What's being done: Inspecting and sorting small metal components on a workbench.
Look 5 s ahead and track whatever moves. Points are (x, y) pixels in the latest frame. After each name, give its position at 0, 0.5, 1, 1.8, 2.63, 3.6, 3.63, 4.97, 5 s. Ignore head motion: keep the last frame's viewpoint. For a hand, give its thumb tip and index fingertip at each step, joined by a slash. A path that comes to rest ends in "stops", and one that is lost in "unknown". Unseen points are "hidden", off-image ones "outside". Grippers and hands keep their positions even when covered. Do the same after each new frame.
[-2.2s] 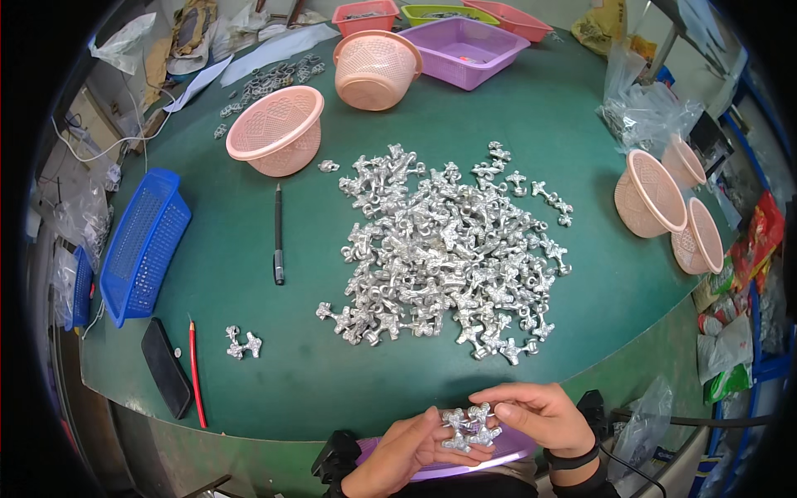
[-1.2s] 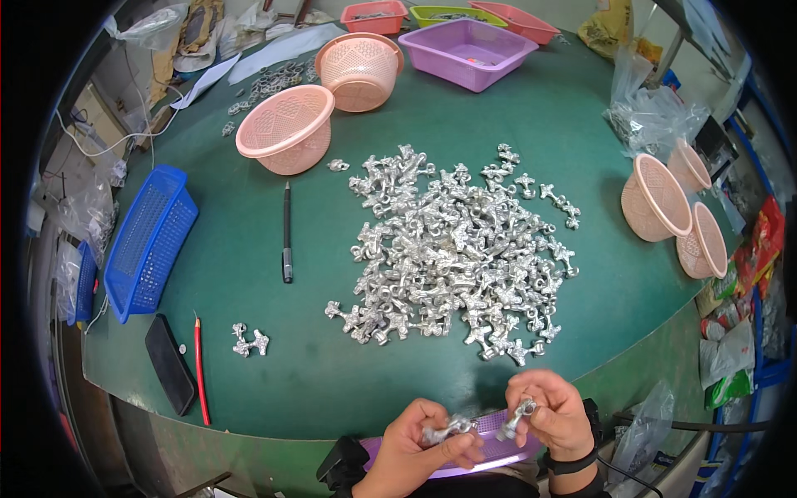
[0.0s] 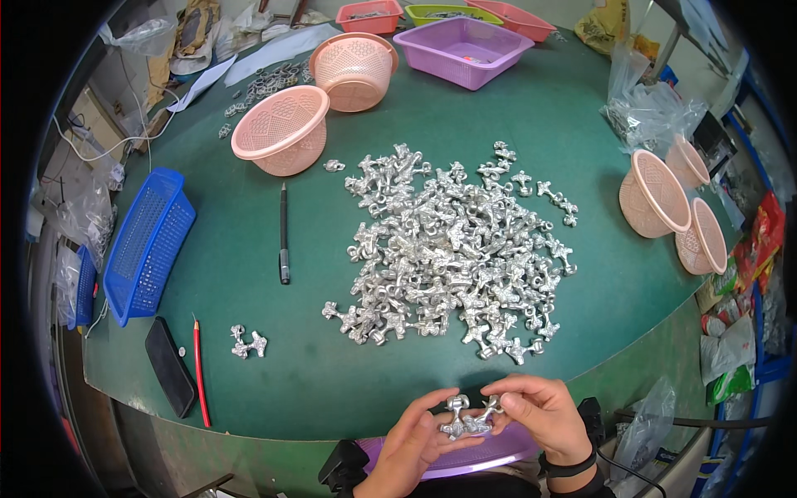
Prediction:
silver metal part: (524, 350) (524, 350) (525, 351) (521, 365) (531, 378) (506, 412) (503, 411) stops
silver metal part: hidden hidden hidden hidden (457, 380) (470, 406) stops
left hand: (426, 412)/(450, 388) (422, 412)/(452, 394) (484, 409)/(479, 393) (490, 364)/(489, 340) (462, 390)/(452, 378) (452, 405)/(471, 389) (454, 407)/(473, 391) (453, 406)/(479, 394) (453, 406)/(480, 394)
right hand: (504, 401)/(488, 391) (508, 400)/(489, 396) (527, 369)/(535, 345) (518, 380)/(532, 360) (519, 396)/(530, 374) (512, 417)/(509, 386) (505, 417)/(501, 386) (517, 393)/(497, 378) (516, 393)/(497, 379)

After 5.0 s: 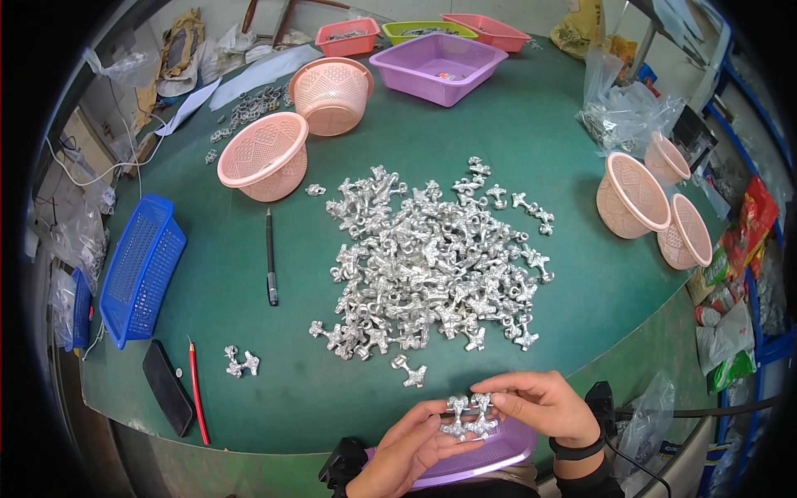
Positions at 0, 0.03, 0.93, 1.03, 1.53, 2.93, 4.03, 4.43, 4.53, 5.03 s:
silver metal part: (481, 416) (480, 416) (498, 407) (508, 400) (488, 412) hidden hidden hidden hidden hidden
silver metal part: (410, 371) (410, 371) (410, 371) (410, 371) (410, 371) (421, 403) (432, 417) (436, 442) (432, 439) (440, 404)
silver metal part: (473, 336) (473, 336) (473, 336) (473, 336) (473, 336) (473, 346) (471, 407) (464, 421) (454, 433) (453, 416)
left hand: (437, 414)/(463, 402) (436, 414)/(463, 403) (465, 446)/(461, 405) (468, 447)/(460, 403) (465, 446)/(460, 405) (422, 416)/(417, 387) (422, 417)/(440, 410) (426, 419)/(439, 427) (425, 414)/(433, 415) (442, 418)/(450, 395)
right hand: (499, 399)/(479, 386) (498, 400)/(479, 387) (503, 406)/(499, 383) (517, 398)/(509, 379) (513, 405)/(501, 398) (481, 364)/(489, 352) (484, 415)/(471, 386) (485, 426)/(473, 410) (474, 439)/(461, 428) (463, 436)/(463, 420)

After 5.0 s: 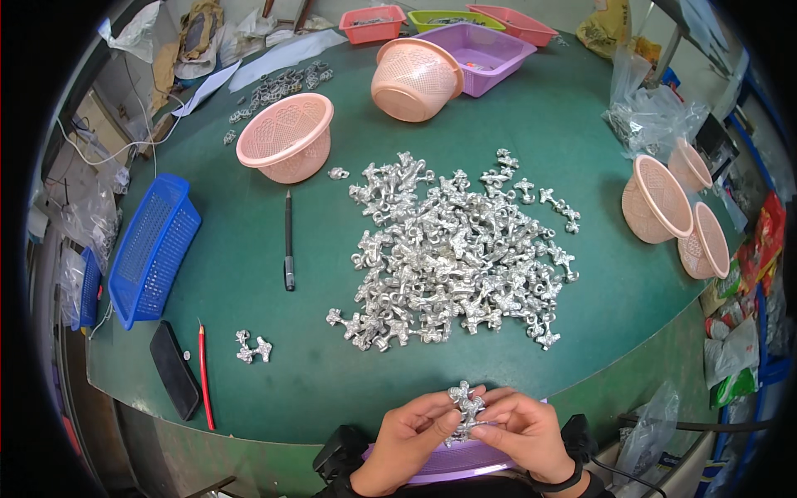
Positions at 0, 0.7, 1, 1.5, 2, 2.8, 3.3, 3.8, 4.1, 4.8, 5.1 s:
silver metal part: (460, 401) (468, 412) (465, 407) (462, 410) (459, 412) (428, 411) (438, 415) (436, 416) (452, 458) hidden hidden
silver metal part: (471, 413) (491, 405) (488, 410) (486, 411) (484, 414) (481, 400) (476, 404) (476, 406) (486, 453) hidden hidden
left hand: (459, 415)/(467, 392) (454, 424)/(449, 387) (452, 423)/(451, 386) (440, 416)/(448, 389) (429, 411)/(445, 390) (445, 423)/(443, 396) (418, 398)/(447, 392) (416, 396)/(447, 390) (432, 442)/(455, 432) (469, 442)/(479, 423) (471, 416)/(466, 387)
right hand: (478, 435)/(479, 418) (498, 426)/(506, 412) (500, 427)/(501, 413) (507, 418)/(499, 411) (512, 414)/(500, 405) (501, 410)/(490, 391) (500, 406)/(483, 392) (509, 397)/(487, 393) (507, 435)/(492, 437) (527, 322)/(532, 291) (481, 386)/(484, 346)

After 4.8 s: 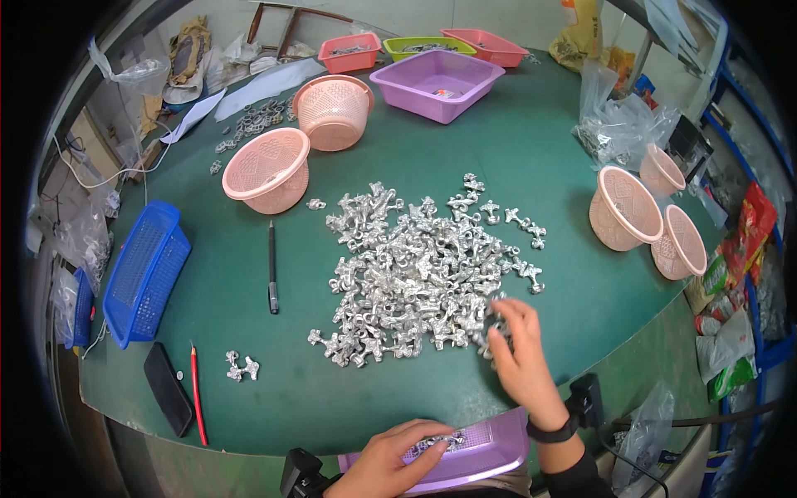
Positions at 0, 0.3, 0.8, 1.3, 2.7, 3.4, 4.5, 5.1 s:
silver metal part: hidden hidden (410, 407) (404, 408) (426, 435) (426, 431) (419, 422) (420, 424)
silver metal part: hidden hidden (446, 375) (469, 374) (449, 426) (457, 418) (443, 423) (441, 423)
left hand: (444, 449)/(453, 431) (446, 425)/(439, 398) (418, 424)/(398, 402) (399, 423)/(384, 404) (409, 445)/(417, 433) (422, 442)/(423, 427) (419, 442)/(418, 414) (396, 425)/(415, 415)
right hand: (494, 335)/(497, 305) (452, 396)/(453, 359) (457, 395)/(452, 362) (472, 385)/(480, 368) (461, 435)/(454, 403) (470, 423)/(469, 395) (459, 428)/(452, 414) (463, 429)/(452, 417)

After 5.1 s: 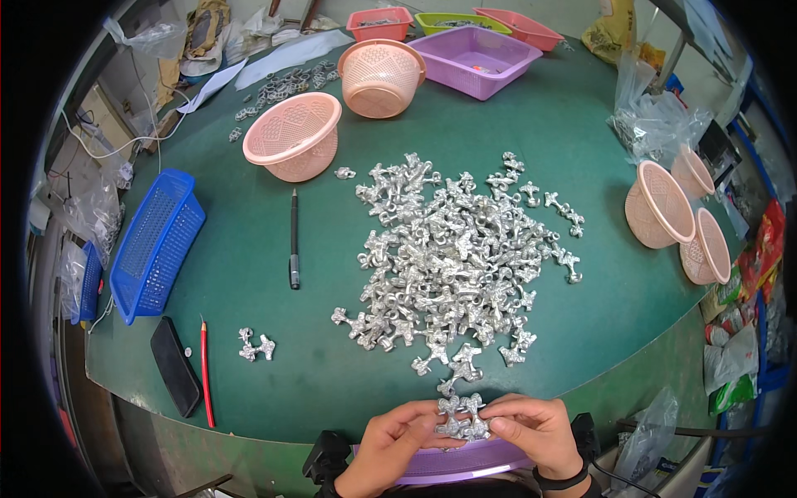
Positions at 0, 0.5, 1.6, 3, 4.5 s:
silver metal part: (455, 377) (455, 377) (455, 377) (455, 377) (432, 405)
silver metal part: (468, 359) (468, 359) (468, 359) (468, 359) (498, 387)
left hand: (425, 418)/(444, 407) (403, 398)/(447, 402) (454, 436)/(458, 401) (432, 416)/(454, 405) (443, 418)/(427, 392)
right hand: (496, 425)/(485, 412) (499, 422)/(485, 411) (490, 428)/(490, 411) (508, 418)/(492, 408) (489, 404)/(499, 375)

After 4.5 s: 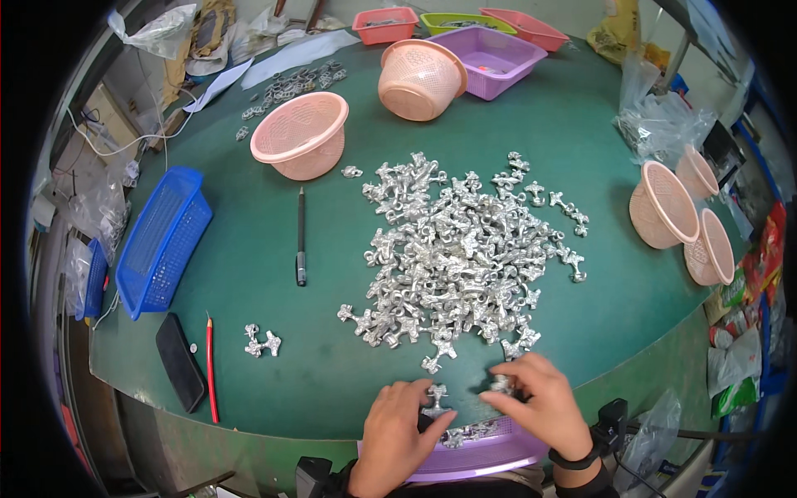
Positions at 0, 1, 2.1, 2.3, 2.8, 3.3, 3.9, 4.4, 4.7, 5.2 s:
silver metal part: (436, 401) (454, 415) (467, 429) (467, 429) (466, 429) (459, 426) (464, 427) (465, 426) (465, 425) (259, 343)
silver metal part: (502, 383) (499, 410) (493, 431) (494, 431) (494, 431) (501, 418) (492, 423) (490, 423) (490, 420) (538, 413)
left hand: (447, 414)/(431, 388) (460, 436)/(463, 394) (449, 417)/(474, 410) (451, 416)/(475, 412) (449, 422)/(475, 416) (461, 442)/(472, 427) (439, 408)/(475, 416) (442, 403)/(481, 414) (445, 402)/(482, 412) (279, 346)/(264, 333)
right hand: (492, 401)/(503, 372) (501, 416)/(503, 397) (508, 415)/(494, 412) (509, 416)/(495, 413) (509, 417)/(497, 407) (521, 412)/(498, 395) (498, 420)/(492, 410) (504, 407)/(488, 402) (504, 407)/(488, 402) (539, 391)/(526, 396)

